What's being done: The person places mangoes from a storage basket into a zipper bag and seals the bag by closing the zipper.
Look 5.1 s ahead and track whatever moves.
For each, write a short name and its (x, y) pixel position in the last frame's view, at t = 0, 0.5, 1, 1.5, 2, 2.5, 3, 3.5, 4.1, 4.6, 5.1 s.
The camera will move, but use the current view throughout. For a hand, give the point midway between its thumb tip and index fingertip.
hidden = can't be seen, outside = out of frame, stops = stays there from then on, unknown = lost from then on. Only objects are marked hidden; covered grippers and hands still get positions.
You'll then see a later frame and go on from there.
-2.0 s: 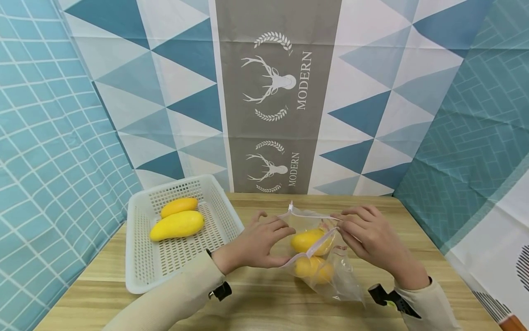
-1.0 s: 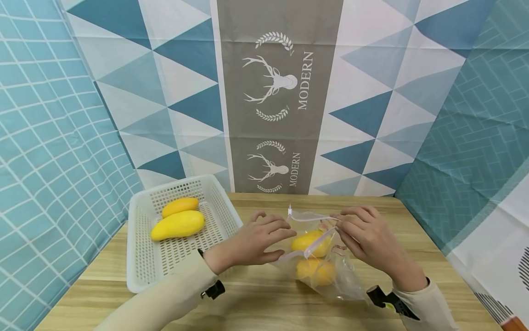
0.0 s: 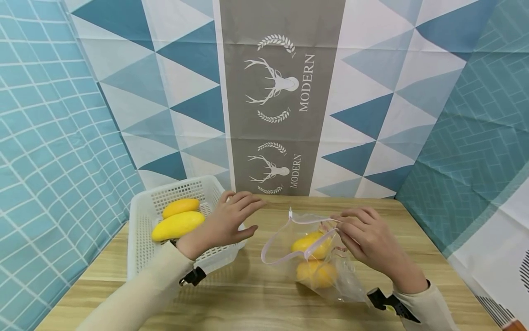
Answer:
large yellow mango: (179, 225) (179, 225) (179, 225) (179, 225) (179, 225) (179, 225) (187, 224) (186, 224) (187, 226) (196, 227) (199, 222)
left hand: (258, 217) (236, 201) (214, 195) (199, 197) (188, 208) (179, 213) (178, 220) (176, 227) (177, 227) (190, 228) (192, 223)

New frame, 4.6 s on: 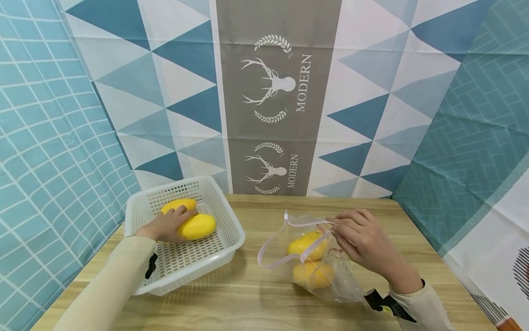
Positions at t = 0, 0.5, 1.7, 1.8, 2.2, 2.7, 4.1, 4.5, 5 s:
large yellow mango: (192, 227) (195, 223) (191, 214) (190, 213) (184, 212) (185, 209) (201, 207) (207, 208) (216, 212)
left hand: (187, 228) (188, 224) (184, 215) (183, 214) (177, 214) (178, 212) (193, 210) (200, 212) (209, 216)

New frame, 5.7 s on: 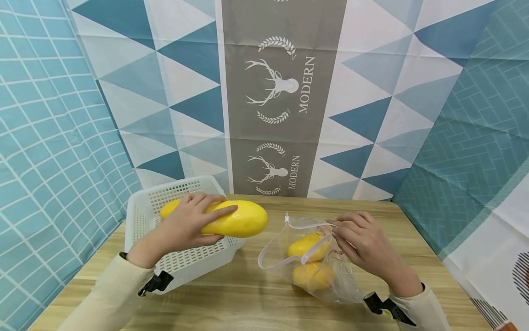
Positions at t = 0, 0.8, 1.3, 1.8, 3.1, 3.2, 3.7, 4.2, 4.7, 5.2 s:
large yellow mango: (232, 219) (248, 228) (257, 234) (264, 239) (283, 250) (285, 251) (294, 255) (303, 259) (314, 266) (316, 267)
left hand: (224, 225) (238, 236) (246, 242) (254, 247) (276, 258) (278, 259) (287, 264) (295, 269) (303, 271) (304, 267)

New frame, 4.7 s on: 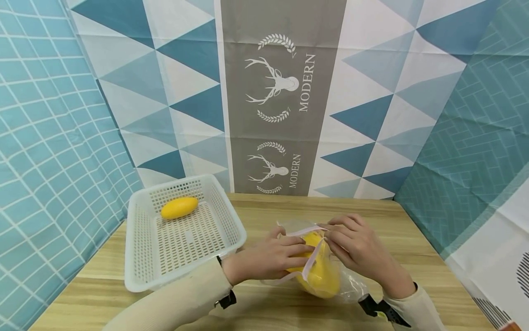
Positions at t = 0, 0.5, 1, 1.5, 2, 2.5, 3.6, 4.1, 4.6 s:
left hand: (302, 270) (304, 266) (304, 266) (299, 265) (292, 260) (284, 251) (254, 214) (238, 198) (224, 191)

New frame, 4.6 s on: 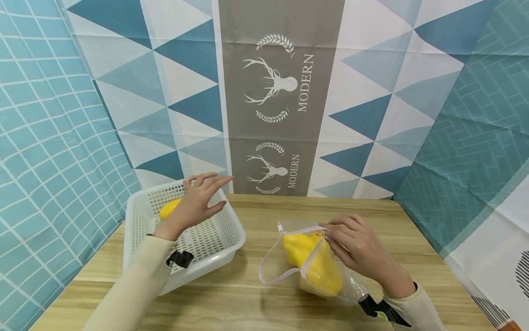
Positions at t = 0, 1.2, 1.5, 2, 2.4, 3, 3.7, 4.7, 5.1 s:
left hand: (223, 192) (194, 192) (189, 195) (179, 200) (174, 204) (172, 209) (172, 211) stops

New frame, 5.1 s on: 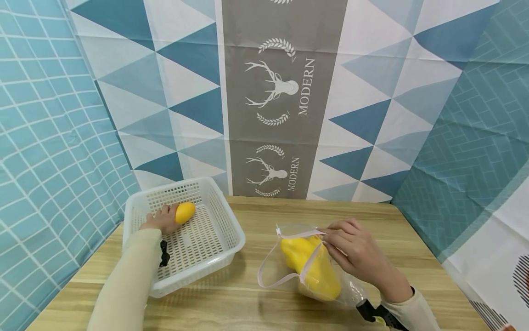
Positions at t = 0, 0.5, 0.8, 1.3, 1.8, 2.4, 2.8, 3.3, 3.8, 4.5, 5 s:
small orange-yellow mango: (182, 213) (183, 213) (183, 212) (185, 205) (187, 198) (189, 188) (194, 184) (201, 185) (210, 185) (224, 189) (232, 198)
left hand: (171, 216) (171, 215) (171, 213) (175, 206) (177, 199) (180, 189) (183, 186) (191, 186) (199, 187) (212, 192) (220, 201)

